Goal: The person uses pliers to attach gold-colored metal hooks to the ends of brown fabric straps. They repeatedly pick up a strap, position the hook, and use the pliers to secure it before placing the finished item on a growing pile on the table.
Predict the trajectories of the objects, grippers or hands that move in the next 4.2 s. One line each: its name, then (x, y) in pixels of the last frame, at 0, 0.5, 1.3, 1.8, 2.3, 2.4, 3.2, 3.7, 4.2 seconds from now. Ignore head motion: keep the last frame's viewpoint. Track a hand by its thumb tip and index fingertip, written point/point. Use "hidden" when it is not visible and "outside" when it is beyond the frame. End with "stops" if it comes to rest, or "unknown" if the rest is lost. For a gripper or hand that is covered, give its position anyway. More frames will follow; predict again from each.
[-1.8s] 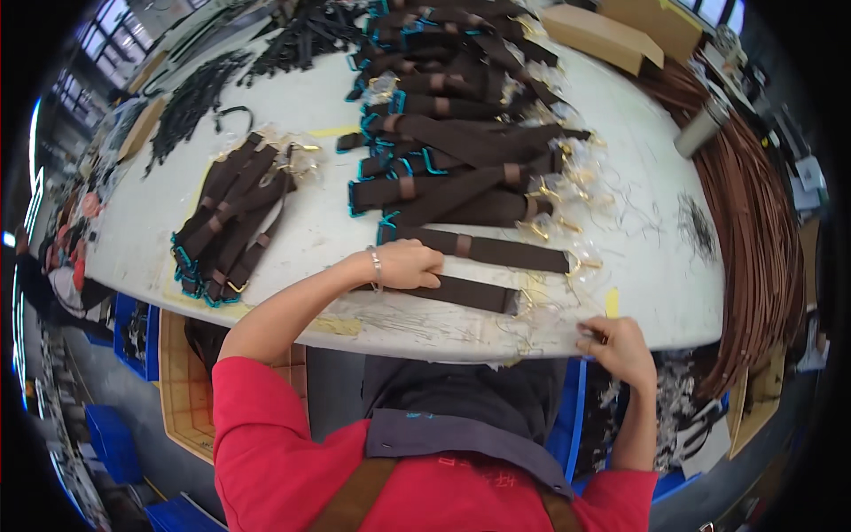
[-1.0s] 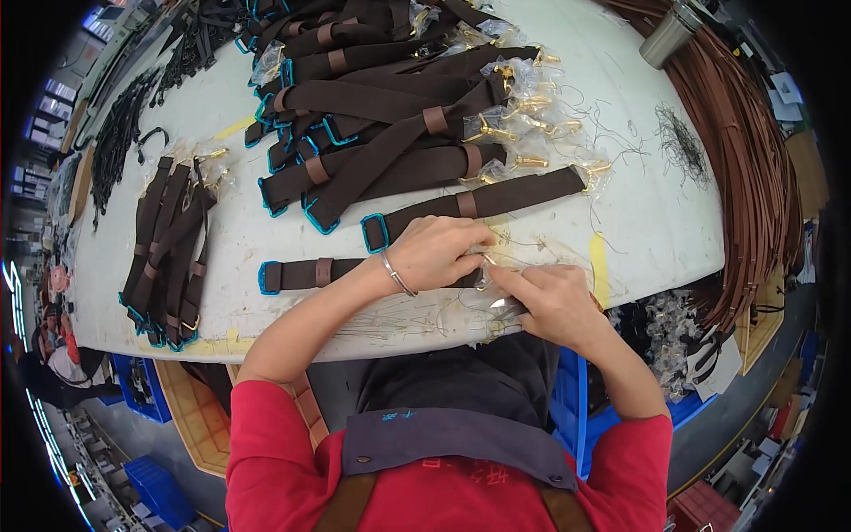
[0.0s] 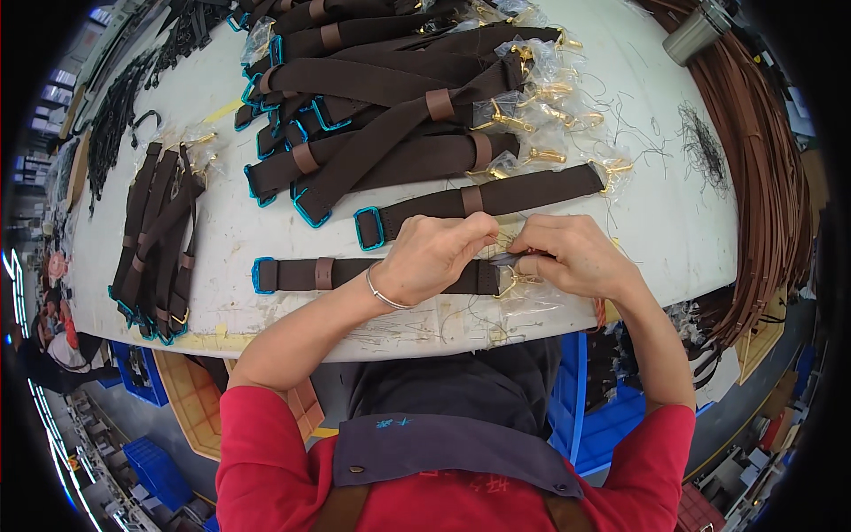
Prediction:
small metal thread snips: (519, 257) (517, 257) (515, 257) (513, 259) (504, 253) (504, 252) (557, 252) (518, 288) (507, 277)
left hand: (480, 242)/(489, 231) (489, 241)/(488, 231) (487, 240)/(487, 232) (483, 235)/(481, 228) (469, 228)/(464, 231) (469, 225)/(464, 229) (486, 264)/(490, 252) (472, 261)/(481, 255) (490, 253)/(500, 237)
right hand: (525, 267)/(520, 252) (521, 266)/(518, 252) (521, 265)/(515, 251) (518, 267)/(514, 252) (512, 265)/(507, 251) (517, 263)/(511, 243) (561, 256)/(550, 234) (512, 299)/(532, 285) (508, 290)/(525, 286)

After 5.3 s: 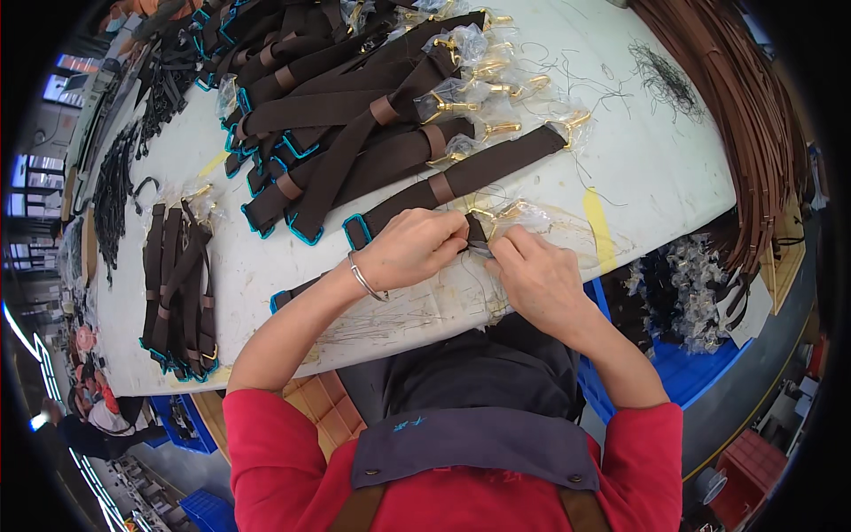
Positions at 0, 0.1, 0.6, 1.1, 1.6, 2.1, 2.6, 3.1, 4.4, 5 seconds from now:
small metal thread snips: (488, 249) (487, 252) (531, 240) (509, 221) (510, 213) (493, 211) (495, 211) (491, 214) (473, 221) (483, 216)
left hand: (458, 245)/(454, 238) (461, 244)/(455, 239) (448, 251)/(454, 210) (430, 238)/(431, 226) (445, 234)/(445, 227) (446, 223)/(449, 218) (449, 247)/(449, 233) (448, 230)/(448, 224) (449, 223)/(443, 218) (448, 240)/(440, 231)
right hand: (496, 266)/(504, 256) (501, 268)/(502, 258) (520, 256)/(527, 234) (506, 236)/(515, 215) (508, 228)/(515, 206) (504, 220)/(502, 203) (508, 220)/(503, 205) (505, 219)/(497, 205) (491, 220)/(486, 209) (502, 215)/(496, 204)

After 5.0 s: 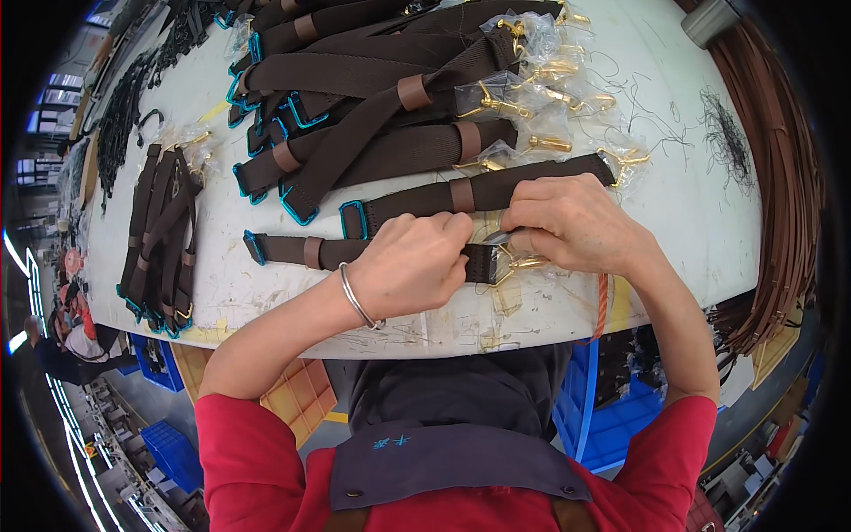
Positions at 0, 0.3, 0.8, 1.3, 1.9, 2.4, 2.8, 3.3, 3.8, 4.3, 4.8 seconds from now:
small metal thread snips: (503, 237) (503, 240) (498, 243) (530, 262) (504, 286) (501, 283) (500, 295) (539, 320) (508, 282) stops
left hand: (457, 252)/(450, 241) (455, 259)/(459, 255) (462, 244)/(464, 236) (466, 234)/(465, 229) (493, 233)/(490, 240) (495, 235)/(492, 244) (528, 186)/(525, 207) (472, 279)/(494, 271) (498, 254)/(495, 248) (502, 255)/(498, 249) (507, 251)/(495, 247)
right hand: (523, 241)/(520, 228) (520, 243)/(518, 231) (513, 245)/(518, 237) (546, 271)/(549, 256) (508, 306)/(518, 289) (516, 309)/(519, 297) (511, 312)/(518, 300) (533, 331)/(547, 313) (517, 308)/(524, 304) stops

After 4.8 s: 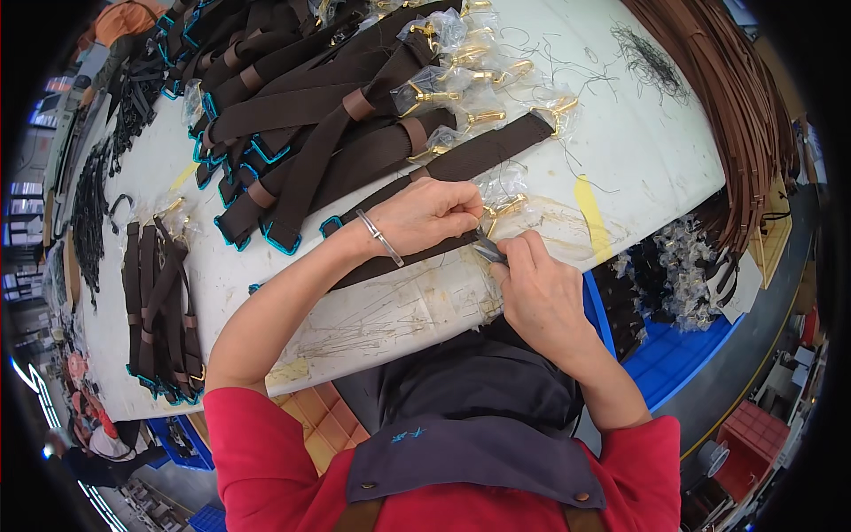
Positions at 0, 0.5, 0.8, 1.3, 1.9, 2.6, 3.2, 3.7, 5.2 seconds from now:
small metal thread snips: (492, 251) (491, 249) (490, 248) (491, 248) (489, 247) (488, 244) (530, 211) (567, 237) (537, 175)
brown strap with gold hook and blue buckle: (371, 263) (370, 265) (370, 265) (369, 264) (370, 264) (371, 265) (374, 253) (380, 282) (364, 295)
brown strap with gold hook and blue buckle: (439, 170) (439, 170) (439, 170) (439, 170) (439, 170) (439, 170) (439, 170) (439, 170) (385, 228)
left hand: (478, 222)/(466, 223) (479, 222)/(467, 221) (478, 223)/(468, 222) (479, 222)/(469, 223) (480, 224)/(468, 223) (478, 224)/(464, 222) (445, 251)/(442, 209) (416, 311)/(373, 286) (400, 224)/(400, 198)
right hand: (510, 272)/(512, 258) (513, 273)/(514, 259) (513, 275)/(514, 259) (515, 275)/(514, 259) (514, 272)/(513, 258) (512, 269)/(511, 254) (521, 219)/(522, 194) (535, 255)/(532, 259) (524, 192)/(534, 193)

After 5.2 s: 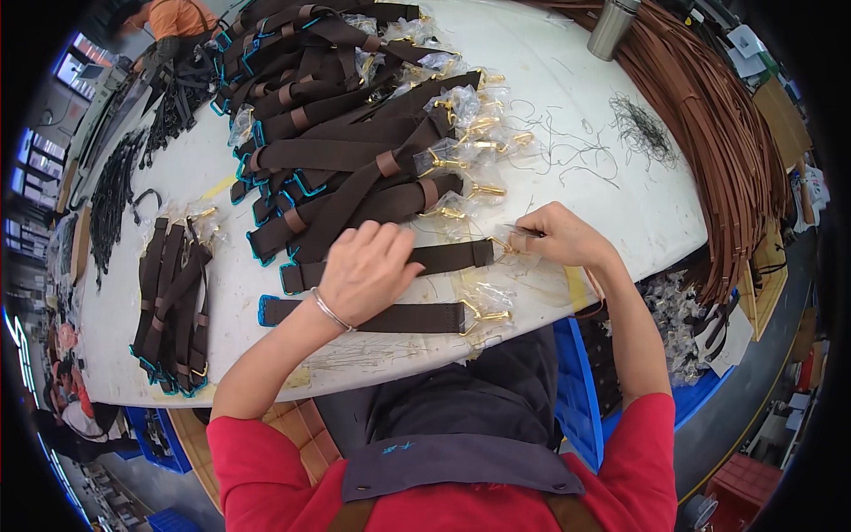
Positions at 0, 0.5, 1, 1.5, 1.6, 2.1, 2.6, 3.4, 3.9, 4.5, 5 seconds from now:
small metal thread snips: (528, 233) (523, 245) (540, 222) (505, 225) (499, 233) (496, 234) (494, 235) (528, 209) (533, 263) (503, 271) (499, 268)
left hand: (407, 265)/(410, 242) (450, 262)/(448, 240) (479, 248)/(480, 235) (473, 235)/(472, 232) (472, 237)/(471, 231) (470, 235)/(472, 232) (467, 229)/(469, 225) (463, 225)/(465, 221) (487, 236)/(490, 222) (481, 254)/(482, 246) (484, 252)/(485, 245)
right hand: (515, 247)/(524, 248) (528, 247)/(527, 231) (528, 226)/(535, 226) (511, 235)/(506, 224) (509, 244)/(504, 232) (507, 243)/(501, 233) (504, 243)/(500, 233) (531, 218)/(529, 200) (532, 275)/(539, 251) (504, 286)/(519, 276) (501, 285)/(516, 278)

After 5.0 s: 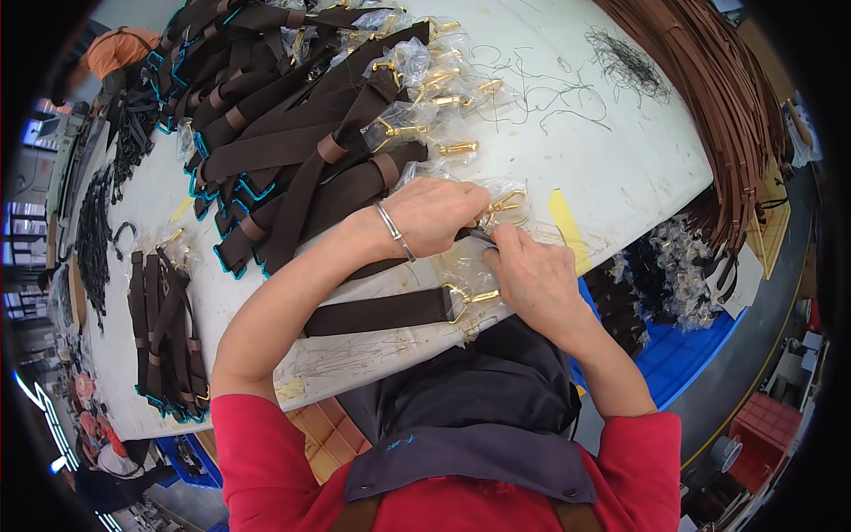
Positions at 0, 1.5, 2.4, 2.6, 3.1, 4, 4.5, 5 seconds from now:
small metal thread snips: (485, 237) (514, 218) (502, 179) (493, 177) (491, 170) (474, 216) stops
left hand: (466, 222)/(465, 214) (457, 228)/(459, 198) (403, 231)/(413, 220) (428, 222)/(426, 206) (452, 224)/(450, 201) (447, 200)/(441, 194) stops
right hand: (490, 255)/(506, 246) (512, 230)/(517, 200) (502, 196)/(511, 193) (490, 189)/(497, 179) (484, 184)/(490, 174) (501, 232)/(495, 221) stops

